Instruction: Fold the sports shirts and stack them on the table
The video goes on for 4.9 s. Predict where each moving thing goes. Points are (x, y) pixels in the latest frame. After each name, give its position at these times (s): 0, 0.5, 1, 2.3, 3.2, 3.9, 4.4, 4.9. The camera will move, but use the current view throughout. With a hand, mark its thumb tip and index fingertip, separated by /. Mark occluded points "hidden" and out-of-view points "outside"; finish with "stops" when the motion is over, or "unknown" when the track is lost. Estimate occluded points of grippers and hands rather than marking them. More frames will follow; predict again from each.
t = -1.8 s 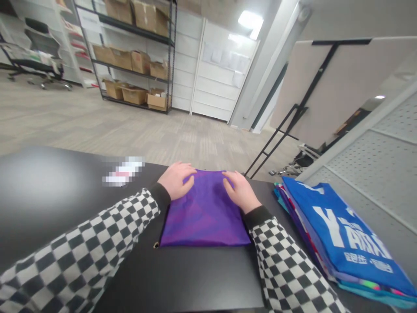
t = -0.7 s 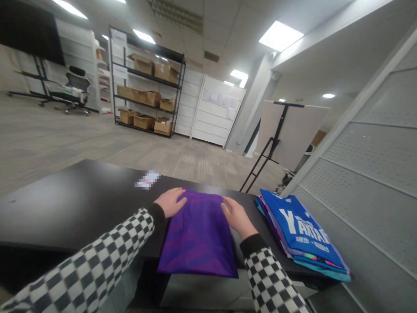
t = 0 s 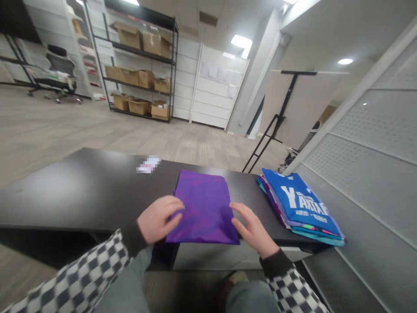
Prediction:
purple sports shirt: (203, 207) (203, 214) (207, 262) (197, 194) (209, 201) (210, 208) (225, 242) (284, 281)
left hand: (179, 213)/(186, 207) (158, 244)/(175, 241) (159, 242)/(163, 252) (183, 187)/(177, 180) (176, 229)/(185, 211) (177, 233)/(190, 228) (170, 250)/(191, 242) unknown
right hand: (231, 217)/(228, 204) (241, 251)/(228, 244) (256, 253)/(246, 250) (243, 177)/(243, 175) (227, 206)/(222, 202) (238, 244)/(229, 233) (283, 284)/(269, 276) (362, 250)/(354, 249)

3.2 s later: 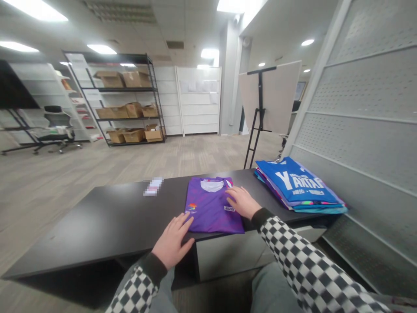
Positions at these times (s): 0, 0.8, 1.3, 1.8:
purple sports shirt: (212, 205) (215, 212) (229, 235) (277, 252)
left hand: (189, 238)/(193, 220) (191, 241)/(201, 234) (186, 256)/(202, 244) unknown
right hand: (229, 206)/(224, 203) (249, 238)/(238, 230) (283, 257)/(271, 254) (331, 209)/(329, 211)

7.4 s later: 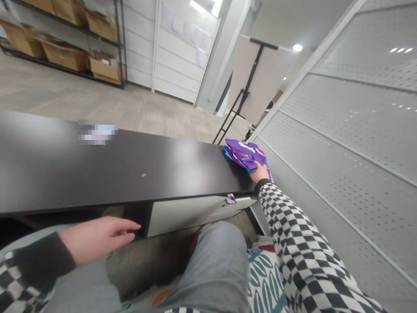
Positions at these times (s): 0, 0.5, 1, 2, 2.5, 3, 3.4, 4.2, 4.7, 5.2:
purple sports shirt: (248, 153) (250, 136) outside hidden hidden hidden hidden hidden hidden hidden
stack of folded colorful shirts: (246, 158) (247, 153) (163, 58) outside (6, 139) (15, 139) (9, 144) (8, 143) (11, 145) (13, 144)
left hand: (136, 236)/(142, 230) (129, 234)/(137, 231) (80, 179)/(96, 170) outside unknown
right hand: (250, 169)/(254, 162) (262, 148)/(269, 143) (208, 61)/(213, 55) (40, 144)/(55, 147) (37, 128)/(54, 138) (58, 134)/(75, 122) (58, 142)/(68, 142) (59, 142)/(68, 140) (123, 135)/(110, 127) (115, 135)/(100, 133)

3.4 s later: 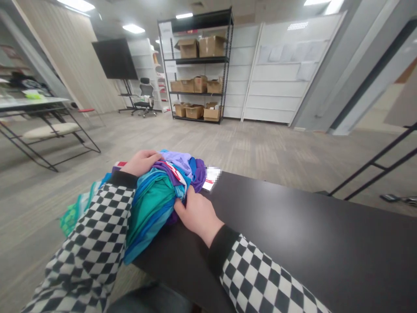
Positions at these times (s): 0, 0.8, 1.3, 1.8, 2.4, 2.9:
stack of folded colorful shirts: (155, 197) (154, 197) (155, 198) (157, 196) (162, 193) (161, 191)
left hand: (163, 155)/(162, 161) (168, 161)/(166, 167) (168, 160)/(166, 167) (167, 161)/(164, 167) (163, 158)/(161, 164) (153, 154)/(154, 149)
right hand: (178, 198)/(184, 195) (178, 199)/(184, 193) (224, 186)/(214, 176) (218, 187)/(206, 182) (217, 187)/(208, 181) (215, 185)/(207, 179)

